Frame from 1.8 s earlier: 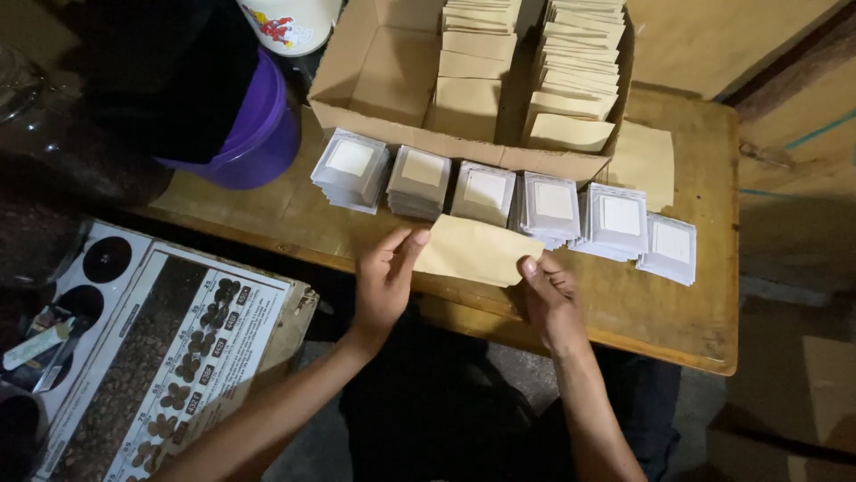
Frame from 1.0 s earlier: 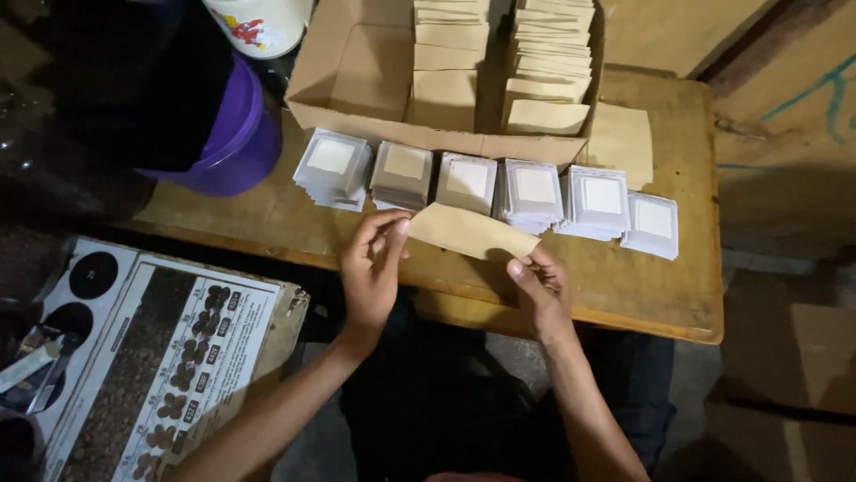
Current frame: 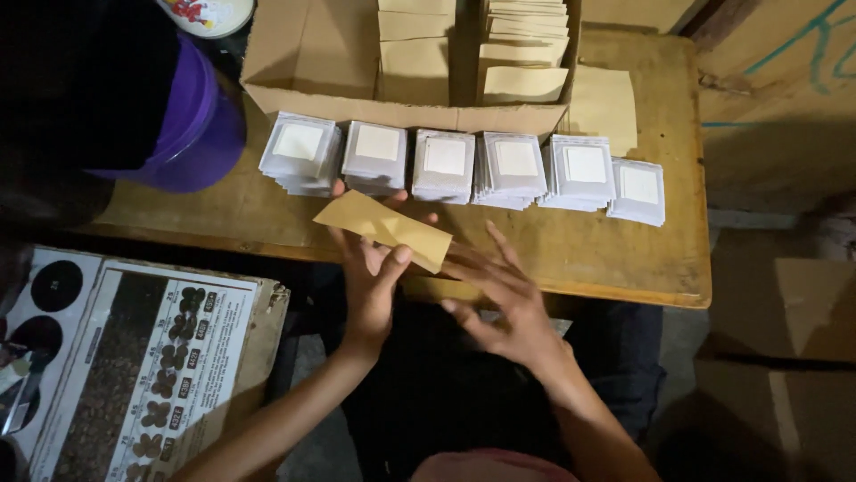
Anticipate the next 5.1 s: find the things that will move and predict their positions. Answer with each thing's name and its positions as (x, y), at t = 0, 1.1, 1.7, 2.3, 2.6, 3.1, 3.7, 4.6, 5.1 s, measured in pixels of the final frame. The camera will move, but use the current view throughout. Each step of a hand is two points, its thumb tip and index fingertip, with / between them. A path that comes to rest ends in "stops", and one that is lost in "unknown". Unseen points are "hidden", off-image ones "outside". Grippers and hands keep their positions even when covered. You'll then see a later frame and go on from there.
brown paper envelope: (384, 230) (370, 227) (370, 227) (375, 230) (374, 230) (383, 236) (386, 240) (461, 133) (430, 168)
white filter sachet: (638, 186) (647, 186) (499, 270) (477, 256) (463, 257) (457, 263) hidden hidden hidden
left hand: (411, 247)/(338, 185) (390, 243)/(327, 185) (393, 242)/(323, 184) (396, 244)/(333, 188) (396, 242)/(329, 190) (409, 248)/(348, 206) (407, 248)/(345, 204) (399, 232)/(375, 202) (412, 121)/(425, 98)
right hand: (441, 301)/(440, 267) (628, 207)/(677, 193) (509, 269)/(510, 267) (478, 256)/(477, 255) (473, 258)/(469, 260) (455, 263)/(454, 257) (447, 274)/(435, 269) (498, 156)/(520, 107) (462, 146)/(435, 112)

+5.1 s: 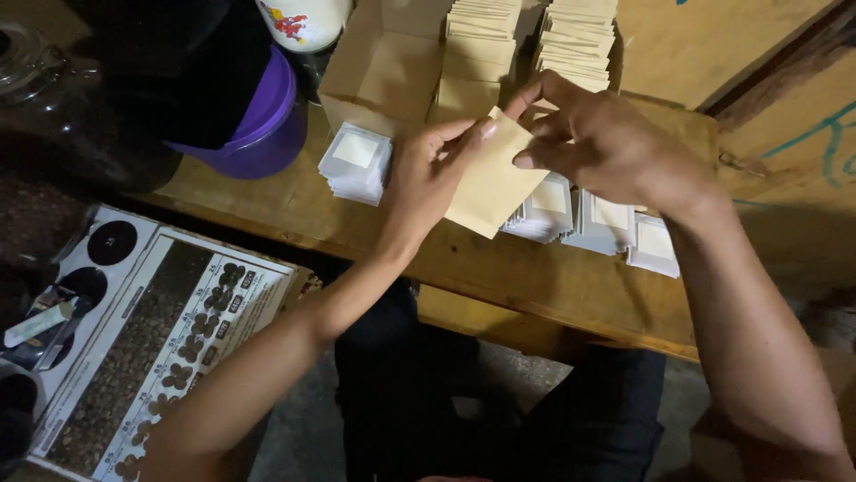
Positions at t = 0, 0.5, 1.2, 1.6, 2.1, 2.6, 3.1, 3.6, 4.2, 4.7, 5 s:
brown paper envelope: (492, 174) (506, 54) (465, 95) (463, 91) (469, 78) (467, 88) (467, 83) (467, 86) (468, 82) (471, 78) (474, 76)
row of brown paper envelopes: (479, 40) (479, 40) (479, 40) (478, 18) (483, 0) (482, 11) (484, 10) (486, 9) stops
left hand: (490, 130)/(494, 118) (464, 17)/(467, 10) (435, 113)/(426, 113) (438, 104)/(437, 107) (446, 99)/(446, 47) (440, 111)/(423, 45) (448, 102)/(452, 66) (444, 98)/(449, 90) (431, 89)/(434, 80) (439, 85)/(441, 46) (439, 81)/(441, 32)
right hand: (524, 158)/(506, 128) (525, 36)/outside (510, 97)/(498, 80) (481, 123)/(473, 52) (504, 78)/(518, 5) (520, 92)/(500, 26) (499, 87)/(490, 39) (517, 106)/(484, 43) (481, 123)/(472, 123) (476, 124)/(477, 131) (469, 121)/(468, 133)

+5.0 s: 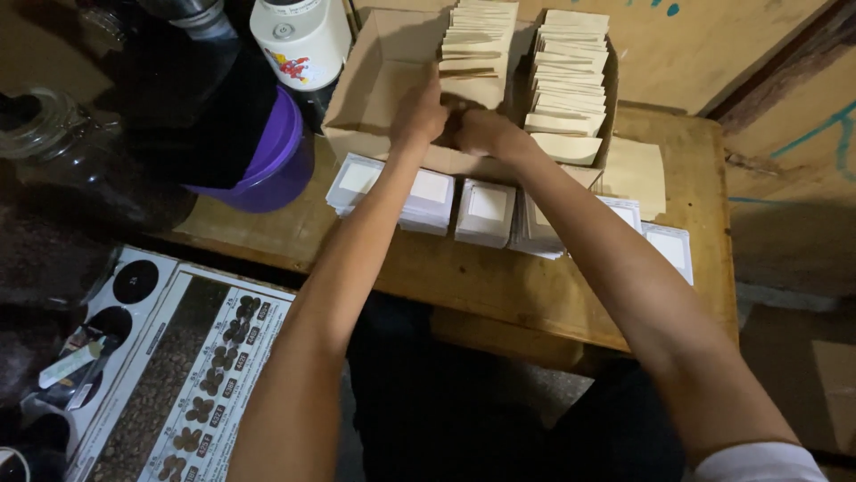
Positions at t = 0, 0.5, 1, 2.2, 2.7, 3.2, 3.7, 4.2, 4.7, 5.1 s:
brown paper envelope: (635, 175) (635, 175) (635, 175) (635, 175) (627, 174) (718, 134) (522, 253) (512, 259) (503, 268) (502, 269)
row of brown paper envelopes: (477, 42) (478, 42) (477, 40) (482, 72) (482, 72) (482, 72) (482, 72) (482, 72) hidden hidden
left hand: (436, 105)/(434, 58) (444, 102)/(443, 56) (434, 106)/(437, 58) (529, 290)/(515, 271) outside (546, 375)/(550, 376) (489, 268)/(488, 263) (482, 254)/(463, 270) (487, 263)/(469, 274) (483, 263)/(474, 268)
right hand: (468, 141)/(467, 152) (465, 135)/(461, 140) (470, 137)/(442, 117) (690, 165)/(693, 170) (644, 182)/(667, 213) (713, 174)/(725, 192) (523, 285)/(534, 262) (551, 255)/(563, 238) (538, 262)/(567, 256) (536, 266)/(554, 254)

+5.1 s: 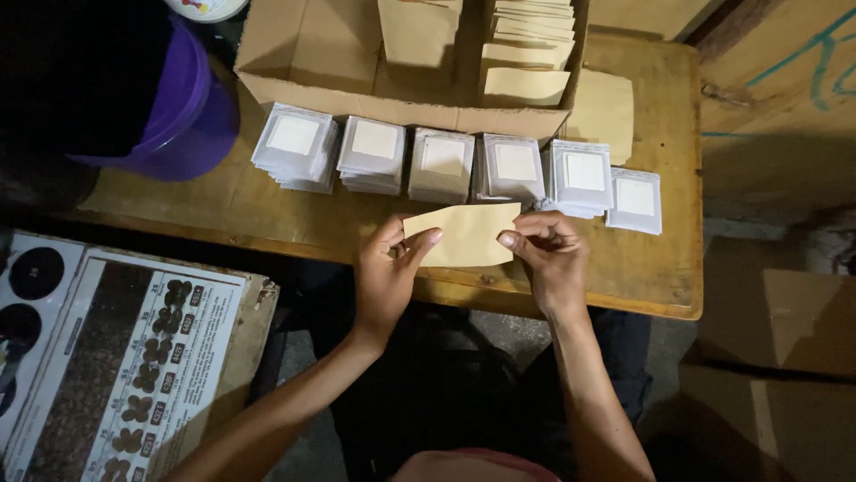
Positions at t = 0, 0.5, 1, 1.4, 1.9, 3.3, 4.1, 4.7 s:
brown paper envelope: (461, 236) (462, 241) (461, 244) (453, 247) (454, 248) (457, 237) (436, 261) (374, 228)
left hand: (436, 237)/(426, 242) (458, 249)/(438, 231) (454, 259)/(434, 244) (459, 259)/(442, 248) (459, 257)/(441, 248) (408, 220)/(414, 212) (463, 308)/(391, 202) (402, 242)/(331, 189)
right hand: (496, 235)/(516, 219) (496, 237)/(518, 228) (491, 247)/(505, 240) (483, 248)/(495, 244) (485, 252)/(485, 243) (506, 253)/(493, 224) (448, 323)/(451, 287) (618, 237)/(618, 245)

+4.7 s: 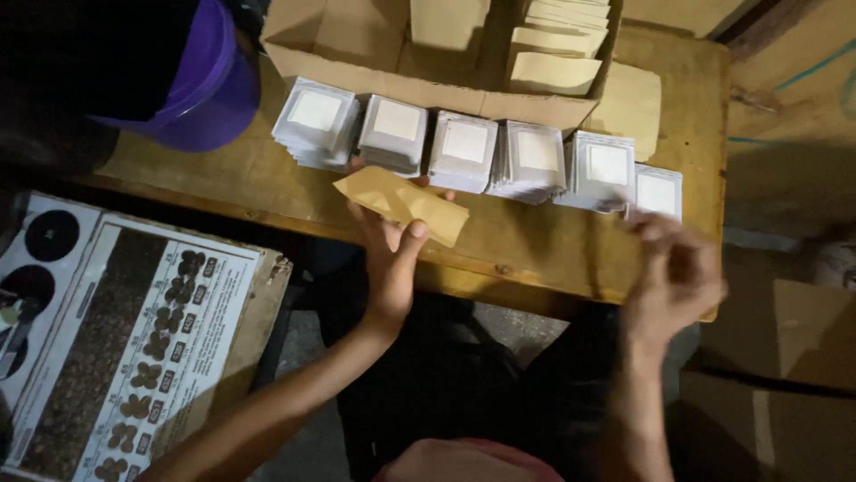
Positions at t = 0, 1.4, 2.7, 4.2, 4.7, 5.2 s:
brown paper envelope: (401, 205) (366, 190) (414, 187) (407, 209) (463, 233) (477, 258)
white filter sachet: (655, 194) (537, 229) (491, 206) hidden hidden hidden
left hand: (431, 219)/(359, 164) (383, 190)/(312, 176) (374, 216)/(345, 184) (413, 196)/(341, 200) (419, 229)/(379, 191) (459, 244)/(446, 236)
right hand: (647, 230)/(647, 237) (551, 235)/(570, 228) (475, 214)/(493, 202) (443, 254)/(462, 202) (510, 231)/(512, 179) (495, 256)/(509, 227)

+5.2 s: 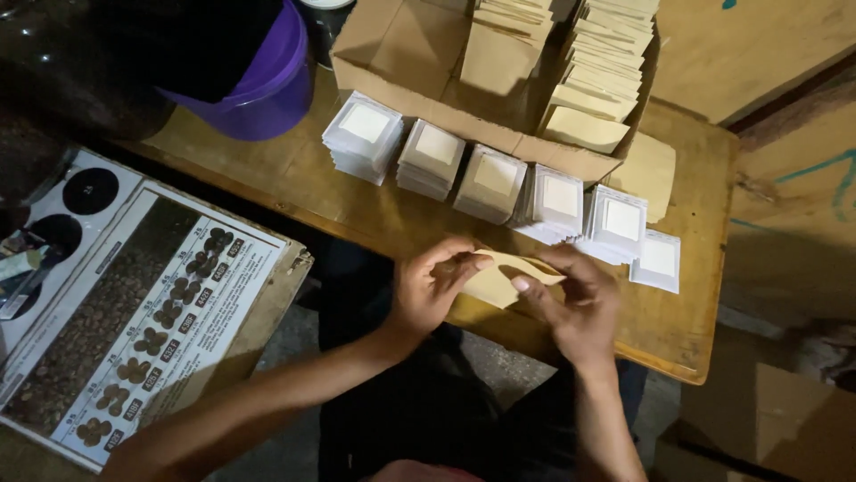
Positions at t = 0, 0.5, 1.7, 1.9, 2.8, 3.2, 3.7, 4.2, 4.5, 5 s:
brown paper envelope: (502, 277) (513, 249) (493, 72) (493, 70) (503, 64) stops
brown paper envelope: (643, 174) (643, 174) (643, 174) (643, 174) (643, 174) (650, 172) (697, 157) (554, 223) (515, 224) (497, 233)
left hand: (489, 261)/(477, 252) (485, 234)/(490, 228) (435, 42)/(455, 48) (439, 29)/(455, 45) (459, 53)/(458, 8) (472, 136)/(484, 114) (467, 150)/(479, 136) (507, 248)/(498, 222) (478, 219)/(468, 229) (469, 221)/(458, 229)
right hand: (519, 277)/(537, 253) (552, 249)/(565, 243) (534, 53)/(536, 50) (529, 57)/(533, 39) (730, 108)/(731, 85) (656, 176)/(689, 177) (706, 170)/(720, 176) (544, 239)/(566, 215) (559, 234)/(560, 239) (539, 244)/(564, 225)

